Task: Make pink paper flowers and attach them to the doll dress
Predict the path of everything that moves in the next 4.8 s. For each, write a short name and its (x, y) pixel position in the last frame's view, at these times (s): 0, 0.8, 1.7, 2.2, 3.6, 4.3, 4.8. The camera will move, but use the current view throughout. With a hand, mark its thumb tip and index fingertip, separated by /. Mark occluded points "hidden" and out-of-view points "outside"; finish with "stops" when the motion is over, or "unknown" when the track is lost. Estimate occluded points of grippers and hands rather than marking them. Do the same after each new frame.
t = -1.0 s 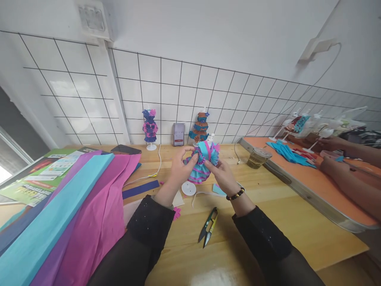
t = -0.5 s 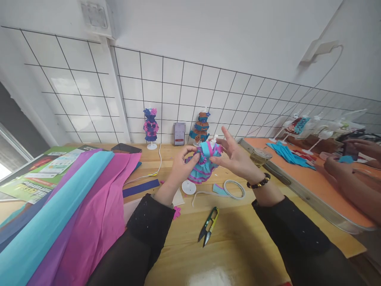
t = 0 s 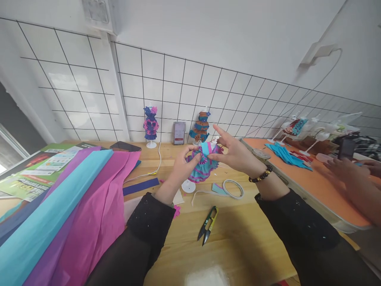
left hand: (201, 155)/(200, 150) (191, 150)/(192, 147) (192, 149)/(195, 147) (189, 143)/(193, 141) (203, 152)/(203, 139) (202, 150)/(200, 137) (177, 135)/(185, 140)
right hand: (210, 155)/(214, 124) (210, 155)/(214, 125) (210, 154)/(210, 128) (212, 155)/(211, 128) (222, 148)/(218, 137) (234, 181)/(233, 176) (231, 183)/(234, 199)

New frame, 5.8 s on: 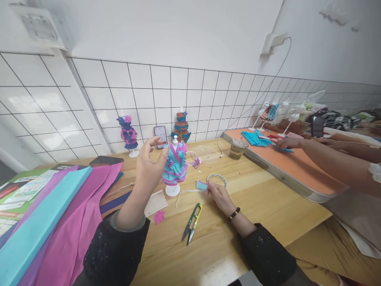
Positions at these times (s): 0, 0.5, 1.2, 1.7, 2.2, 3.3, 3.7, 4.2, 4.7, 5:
left hand: (168, 150)/(162, 137) (180, 151)/(166, 131) (187, 149)/(170, 129) (183, 150)/(172, 130) (182, 146)/(171, 131) (126, 130)/(146, 149) (113, 132)/(135, 151) (116, 146)/(107, 132) (109, 143)/(115, 136) (114, 144)/(120, 138)
right hand: (209, 181)/(207, 196) (207, 182)/(205, 196) (205, 184)/(204, 197) (206, 185)/(205, 197) (207, 184)/(206, 197) (206, 184)/(217, 196) (207, 184)/(217, 197) (190, 195)/(186, 194) (171, 187)/(170, 183) (171, 183)/(170, 180)

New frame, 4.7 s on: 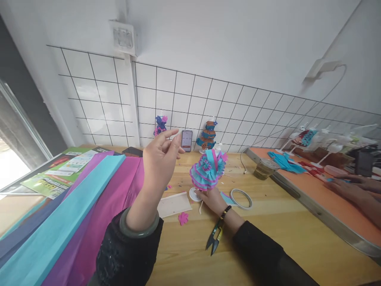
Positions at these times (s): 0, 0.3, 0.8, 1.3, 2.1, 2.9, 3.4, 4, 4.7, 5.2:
turquoise and pink doll dress on stand: (208, 169) (207, 167) (204, 159) stops
left hand: (181, 138)/(180, 133) (182, 139)/(183, 136) (184, 140)/(184, 137) (189, 143)/(189, 139) (210, 156)/(209, 158) (215, 200)/(214, 188) (221, 203)/(218, 189) (222, 204)/(217, 189) (222, 199)/(215, 186) (221, 204)/(218, 192)
right hand: (197, 191)/(196, 187) (197, 186)/(195, 184) (194, 180)/(196, 184) (205, 192)/(205, 195) (224, 189)/(222, 192) (224, 195)/(222, 198) (224, 195)/(221, 192) (228, 189)/(225, 185) (225, 196)/(221, 196) (226, 194)/(223, 195)

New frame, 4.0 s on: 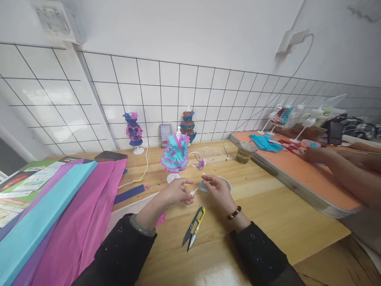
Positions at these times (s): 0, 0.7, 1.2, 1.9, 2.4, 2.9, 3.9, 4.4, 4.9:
yellow and black thread snips: (194, 227) (194, 227) (194, 227) (194, 227) (194, 227) (191, 232) (210, 191) (209, 192) (210, 196)
left hand: (195, 198)/(194, 183) (196, 193)/(192, 179) (196, 198)/(195, 186) (199, 196)/(194, 190) (197, 190)/(194, 191) (195, 186)/(193, 185) (204, 198)/(206, 189) (203, 201)/(208, 191) (202, 201)/(207, 188)
right hand: (204, 181)/(202, 177) (200, 189)/(196, 190) (201, 187)/(198, 188) (198, 189)/(195, 190) (199, 188)/(195, 191) (200, 226)/(190, 224) (214, 196)/(215, 201) (212, 195)/(218, 203) (212, 198)/(213, 202)

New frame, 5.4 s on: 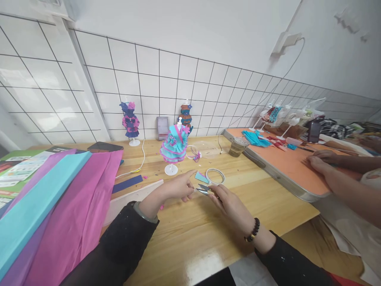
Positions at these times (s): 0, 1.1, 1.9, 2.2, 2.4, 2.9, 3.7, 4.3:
yellow and black thread snips: (207, 190) (189, 224) (192, 211) stops
white tape roll: (215, 176) (215, 176) (208, 173) (217, 173) (218, 173) (216, 166) (235, 181) (246, 202)
small light blue paper scrap: (202, 178) (202, 178) (202, 178) (203, 179) (206, 180) (213, 176) (221, 191) (238, 198)
left hand: (194, 193)/(197, 172) (186, 176)/(192, 171) (184, 171)/(187, 168) (189, 176)/(191, 172) (191, 177)/(194, 172) (190, 168)/(189, 155) (189, 174)/(192, 159) (222, 202)/(212, 168)
right hand: (211, 196)/(208, 190) (193, 230)/(188, 220) (210, 181)/(208, 183) (224, 181)/(220, 181) (225, 181)/(220, 183) (222, 179)/(220, 178) (248, 191)/(244, 193) (261, 209)/(253, 210)

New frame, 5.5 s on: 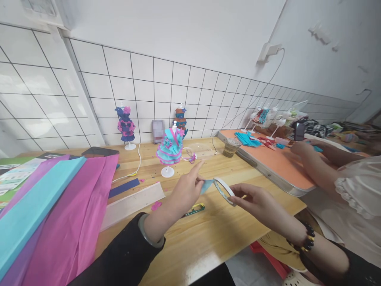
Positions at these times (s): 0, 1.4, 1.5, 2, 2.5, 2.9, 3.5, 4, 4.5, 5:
white tape roll: (224, 191) (227, 182) (227, 182) (231, 180) stops
small light blue paper scrap: (206, 186) (148, 176) (148, 176) (148, 176) (148, 176) (148, 176) (148, 176) (148, 176) (148, 176) hidden
left hand: (202, 182)/(204, 161) (146, 169)/(150, 157) (143, 169)/(148, 155) (135, 143)/(130, 130) (170, 157)/(176, 149) (177, 156)/(182, 152) (188, 161)/(192, 155) (180, 158)/(182, 148) (183, 157)/(186, 151) (181, 153)/(184, 148)
right hand: (230, 197)/(227, 197) (227, 191)/(225, 191) (227, 191)/(225, 191) (206, 181)/(202, 176) (183, 151)/(182, 144) (183, 151)/(180, 146) (191, 151)/(189, 154) (190, 156)/(183, 155) (192, 152)/(182, 147) (190, 153)/(183, 147)

